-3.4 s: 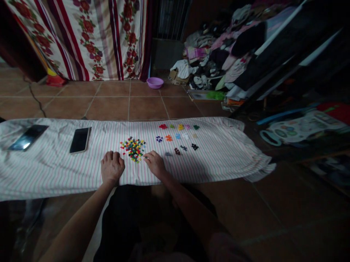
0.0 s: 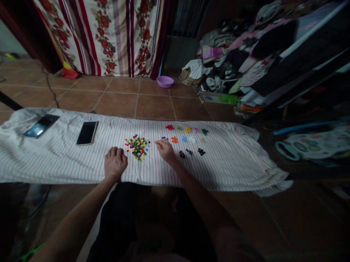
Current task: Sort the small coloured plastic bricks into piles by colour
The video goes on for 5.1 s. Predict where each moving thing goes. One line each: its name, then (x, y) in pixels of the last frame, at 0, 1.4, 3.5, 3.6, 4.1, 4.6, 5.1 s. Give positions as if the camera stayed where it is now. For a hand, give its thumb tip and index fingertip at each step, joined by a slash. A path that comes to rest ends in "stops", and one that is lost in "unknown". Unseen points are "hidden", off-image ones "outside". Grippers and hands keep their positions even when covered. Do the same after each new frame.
pile of mixed coloured bricks: (138, 147) (138, 147) (145, 148) (146, 146) (143, 148) (143, 151) (136, 150)
small dark green brick: hidden (146, 157) (209, 134) hidden hidden hidden hidden
left hand: (123, 155)/(123, 152) (123, 155)/(123, 153) (147, 155)/(147, 142) (147, 152)/(145, 140) (140, 140)/(143, 139) (141, 149)/(145, 141) (135, 159)/(132, 144)
right hand: (158, 145)/(154, 144) (147, 158)/(144, 159) (212, 133)/(210, 131) (210, 130)/(208, 129) (155, 144)/(152, 140) (147, 142)/(143, 139) (138, 158)/(139, 146)

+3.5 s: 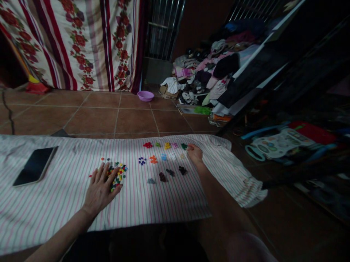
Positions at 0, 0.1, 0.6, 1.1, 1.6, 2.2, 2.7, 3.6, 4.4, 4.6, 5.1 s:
pile of mixed coloured bricks: (116, 175) (118, 172) (115, 174) (111, 181) (101, 181) (107, 177) (100, 177) (106, 180) stops
left hand: (120, 184)/(119, 168) (119, 179)/(117, 164) (111, 165)/(116, 162) (110, 178)/(117, 166) (104, 192)/(99, 172) (114, 179)/(113, 163) (104, 197)/(105, 179) (108, 194)/(110, 178) (101, 202)/(108, 187) (103, 199)/(110, 185) (98, 202)/(106, 187)
right hand: (190, 148)/(188, 145) (188, 145)/(185, 143) (129, 168)/(126, 163) (119, 168)/(115, 163) (107, 190)/(109, 173) (111, 169)/(111, 161) (106, 189)/(107, 174) (119, 187)/(113, 176) (124, 186)/(117, 179) (121, 188)/(112, 182) (125, 190)/(117, 181)

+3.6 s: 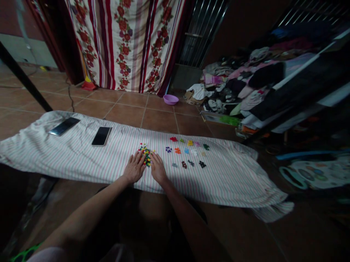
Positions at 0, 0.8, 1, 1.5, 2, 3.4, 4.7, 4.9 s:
left hand: (144, 166)/(145, 156) (140, 169)/(144, 161) (141, 168)/(145, 160) (138, 169)/(143, 161) (135, 167)/(138, 160) (135, 168)/(139, 164) stops
right hand: (152, 164)/(148, 155) (155, 165)/(149, 159) (152, 165)/(146, 160) (155, 167)/(150, 160) (156, 162)/(152, 157) (152, 157)/(151, 156) stops

